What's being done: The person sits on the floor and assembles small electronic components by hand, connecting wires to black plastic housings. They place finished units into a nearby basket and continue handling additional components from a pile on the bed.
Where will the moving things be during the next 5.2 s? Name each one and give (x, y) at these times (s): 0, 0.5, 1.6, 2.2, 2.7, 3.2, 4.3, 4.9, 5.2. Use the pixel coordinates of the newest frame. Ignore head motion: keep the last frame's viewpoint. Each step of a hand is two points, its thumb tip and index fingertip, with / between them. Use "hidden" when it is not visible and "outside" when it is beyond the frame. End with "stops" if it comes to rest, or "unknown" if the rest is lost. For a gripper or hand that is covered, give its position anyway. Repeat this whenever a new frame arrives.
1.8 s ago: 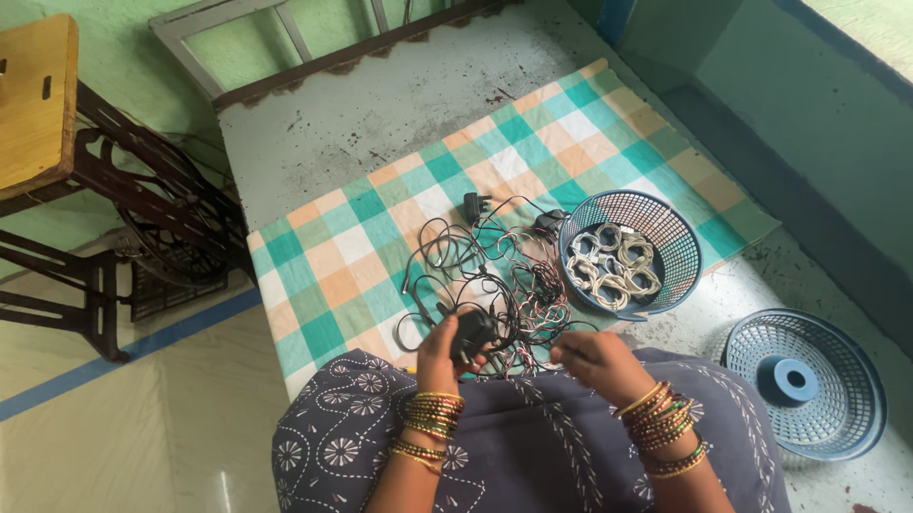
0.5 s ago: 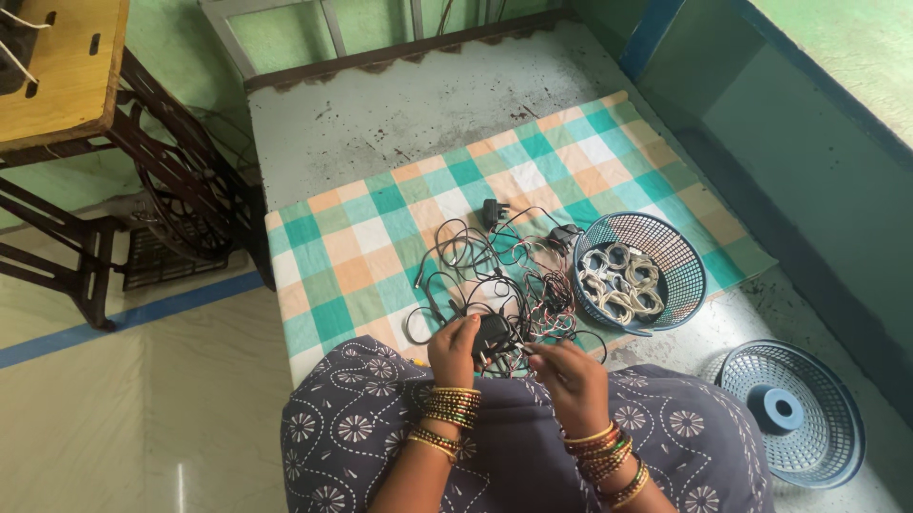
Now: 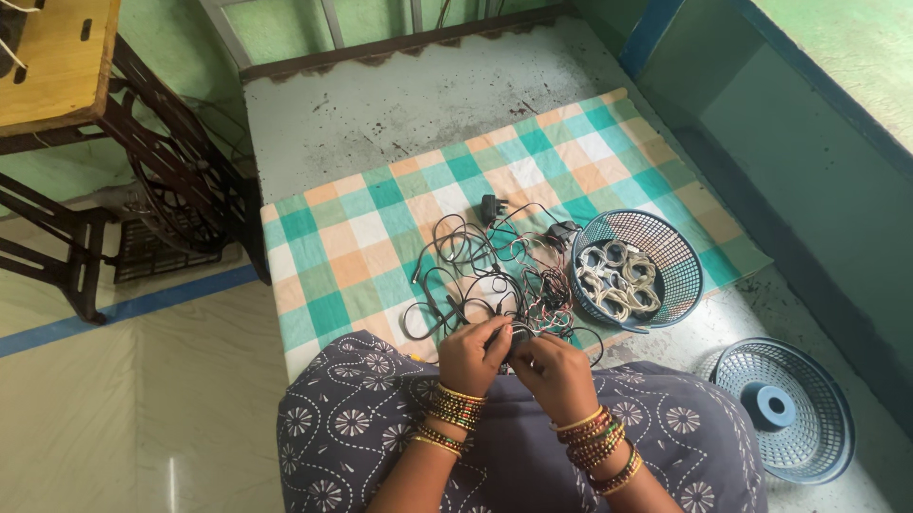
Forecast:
black power adapter with wound cord: (502, 342) (512, 342) (484, 333) (479, 327) (460, 323) (456, 316) (487, 325) (493, 333) (495, 333)
left hand: (505, 327)/(503, 319) (496, 323)/(501, 319) (464, 311)/(483, 323) (455, 311)/(472, 315) (437, 308)/(452, 311) (435, 306)/(452, 314) (475, 316)/(475, 302) (480, 320)/(481, 308) (480, 321)/(483, 311)
right hand: (514, 362)/(517, 355) (502, 353)/(521, 327) (503, 360)/(503, 341) (505, 353)/(501, 345) (493, 382)/(485, 368) (483, 406)/(477, 372) (500, 363)/(500, 345) (499, 353)/(508, 343) (501, 353)/(511, 321)

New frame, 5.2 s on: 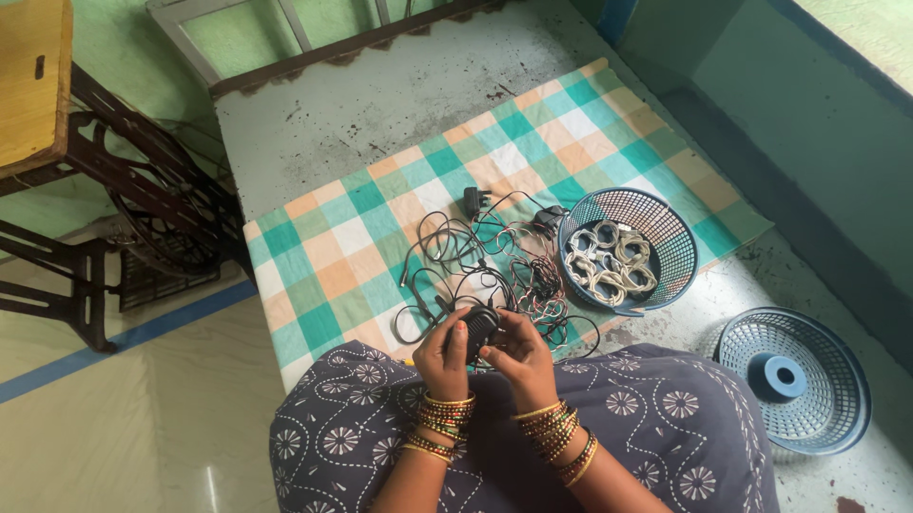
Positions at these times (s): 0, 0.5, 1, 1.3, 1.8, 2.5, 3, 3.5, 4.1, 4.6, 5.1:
black power adapter with wound cord: (478, 331) (483, 330) (486, 331) (489, 331) (494, 344) (597, 262) (603, 285) stops
left hand: (459, 321)/(464, 310) (462, 320)/(470, 313) (468, 320)/(473, 312) (471, 319)/(478, 316) (459, 314)/(494, 319) (480, 316)/(494, 311) (477, 319)/(485, 314) (477, 321)/(484, 315) (446, 315)/(452, 309) (430, 314)/(437, 309) (420, 312)/(438, 308)
right hand: (487, 350)/(495, 316) (487, 344)/(494, 315) (488, 345)/(493, 315) (490, 341)/(504, 306) (507, 365)/(498, 320) (590, 282)/(602, 258) (612, 295)/(611, 280) (612, 297)/(610, 282) (604, 269)/(610, 255) (519, 313)/(517, 303) (510, 293)/(509, 285)

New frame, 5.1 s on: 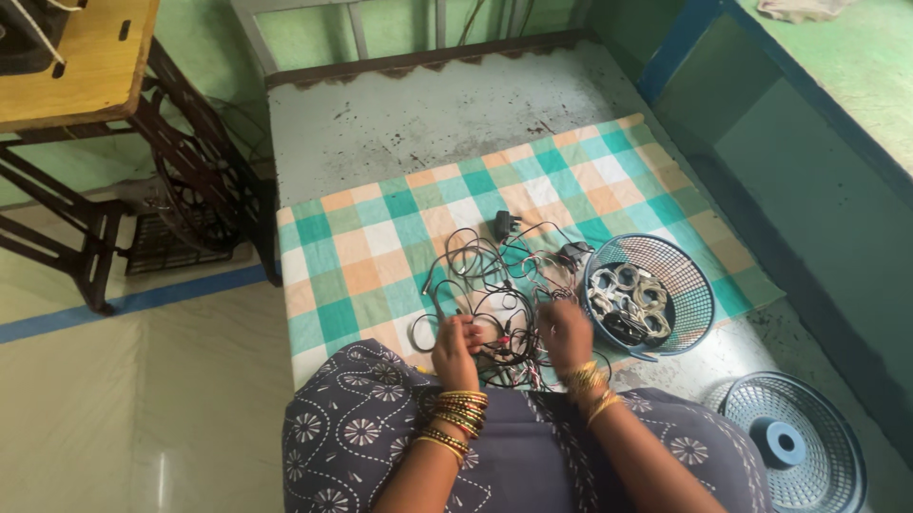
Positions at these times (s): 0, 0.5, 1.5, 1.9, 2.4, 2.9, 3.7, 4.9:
black power adapter with loose cord: (572, 256) (563, 253) (539, 243) (525, 382) hidden hidden hidden hidden
tangled bunch of cables: (498, 304) (498, 304) (498, 304) (498, 304) (498, 304) (498, 304) (498, 317) (496, 326)
left hand: (452, 321)/(469, 320) (486, 324)/(492, 326) (502, 330)/(504, 331) (517, 342)/(540, 340) (493, 326)/(518, 326) (550, 389)/(550, 388) (518, 352)/(520, 350) (553, 394)/(541, 391)
right hand: (541, 318)/(541, 311) (554, 254)/(550, 252) (563, 226)/(564, 217) (564, 343)/(560, 338) (520, 383)/(514, 378) (560, 336)/(540, 340) (538, 346)/(524, 362) (543, 350)/(533, 355)

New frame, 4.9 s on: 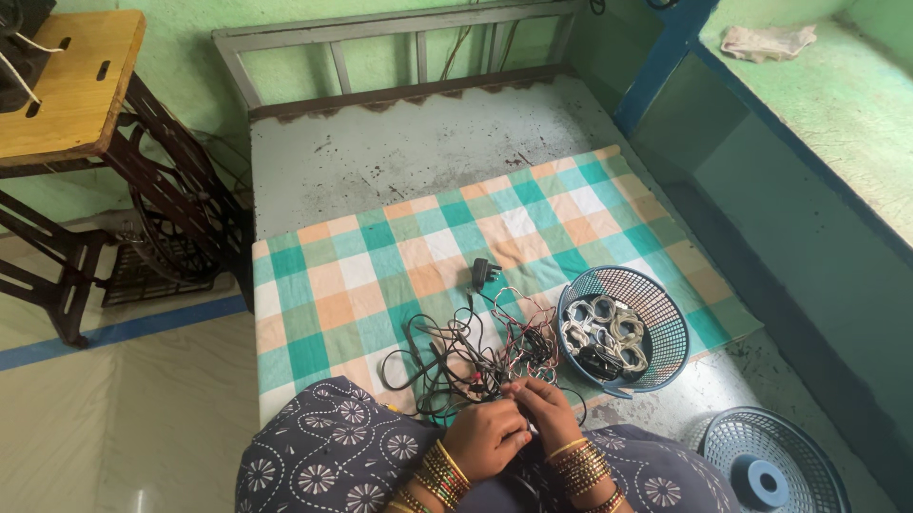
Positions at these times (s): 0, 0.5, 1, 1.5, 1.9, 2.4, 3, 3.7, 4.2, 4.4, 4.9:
left hand: (529, 437)/(517, 433) (484, 381)/(496, 392) (523, 430)/(511, 430) (492, 378)/(486, 361) (495, 388)/(481, 378) (472, 377)/(464, 384) (487, 385)/(482, 367) (494, 397)/(496, 389) (500, 397)/(489, 387) (471, 371)/(458, 368) (442, 366)/(423, 365)
right hand: (521, 387)/(511, 392) (489, 487)/(496, 483) (515, 393)/(513, 410) (530, 411)/(531, 419) (526, 398)/(522, 406) (555, 379)/(547, 389) (525, 421)/(512, 421) (520, 409)/(517, 403) (549, 381)/(532, 371) (586, 376)/(576, 367) (564, 382)/(545, 370)

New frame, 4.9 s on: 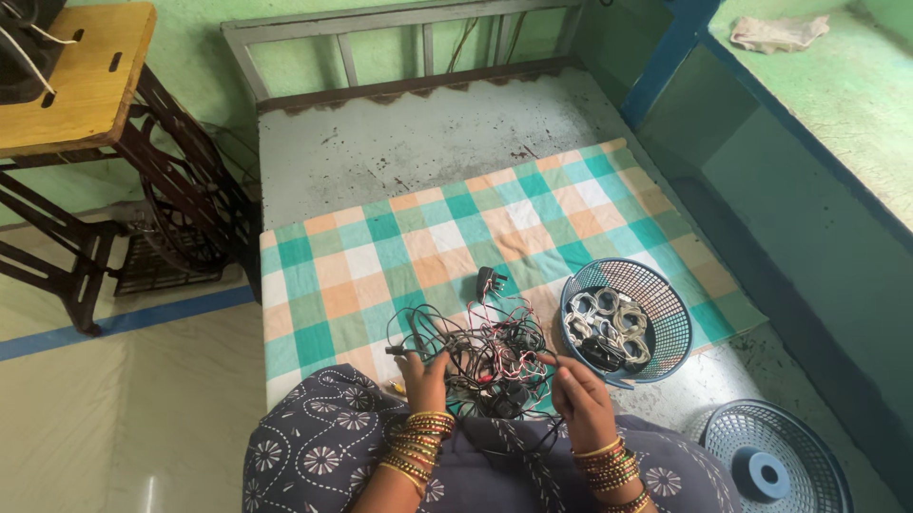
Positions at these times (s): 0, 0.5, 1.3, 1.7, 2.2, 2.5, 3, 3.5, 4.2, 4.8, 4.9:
tangled bunch of cables: (482, 353) (477, 344) (474, 342) (474, 343) (474, 342) (475, 344) (479, 343) (477, 343) (480, 343) (496, 351) (501, 350)
left hand: (444, 356)/(425, 356) (464, 357)/(466, 362) (507, 383)/(505, 366) (495, 389)/(508, 377) (493, 370)/(504, 372) (509, 401)/(505, 402) (486, 375)/(488, 379) (500, 385)/(502, 368) (515, 395)/(507, 398) (455, 369)/(457, 360) (464, 368)/(468, 334)
right hand: (563, 371)/(544, 359) (534, 384)/(522, 388) (512, 388)/(501, 390) (511, 389)/(500, 388) (523, 386)/(519, 373) (520, 396)/(517, 378) (664, 374)/(672, 364) (557, 383)/(551, 375) (532, 388)/(541, 382) (656, 368)/(651, 366) (628, 370)/(622, 368)

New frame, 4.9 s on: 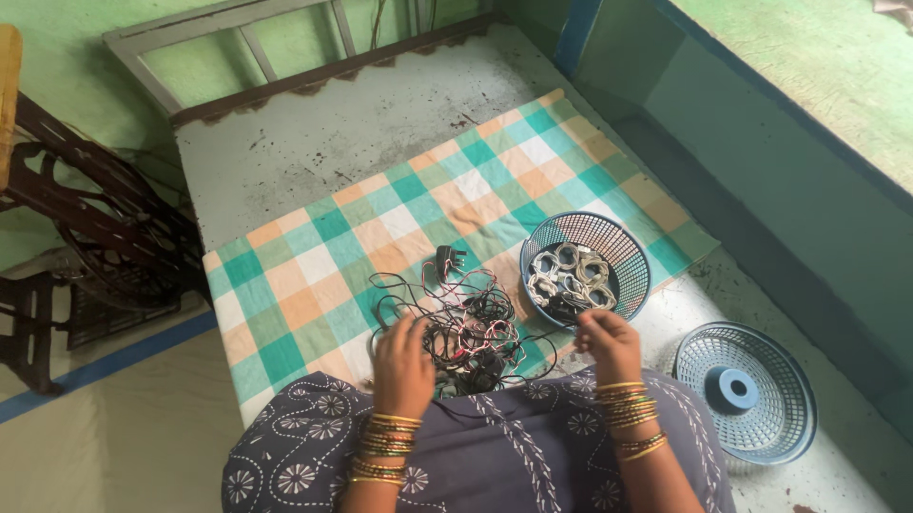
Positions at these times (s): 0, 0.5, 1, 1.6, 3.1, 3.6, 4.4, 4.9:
tangled bunch of cables: (458, 328) (440, 321) stops
left hand: (424, 354)/(421, 319) (486, 367)/(482, 359) (479, 371)/(475, 372) (485, 371)/(478, 369) (476, 368)/(472, 369) (474, 364)/(467, 367) (460, 353)/(459, 358) (477, 364)/(471, 363)
right hand: (586, 318)/(581, 317) (500, 355)/(502, 355) (497, 359)/(496, 355) (504, 351)/(492, 356) (486, 368)/(493, 360) (487, 366)/(485, 362) (496, 357)/(490, 346) (485, 369)/(481, 352)

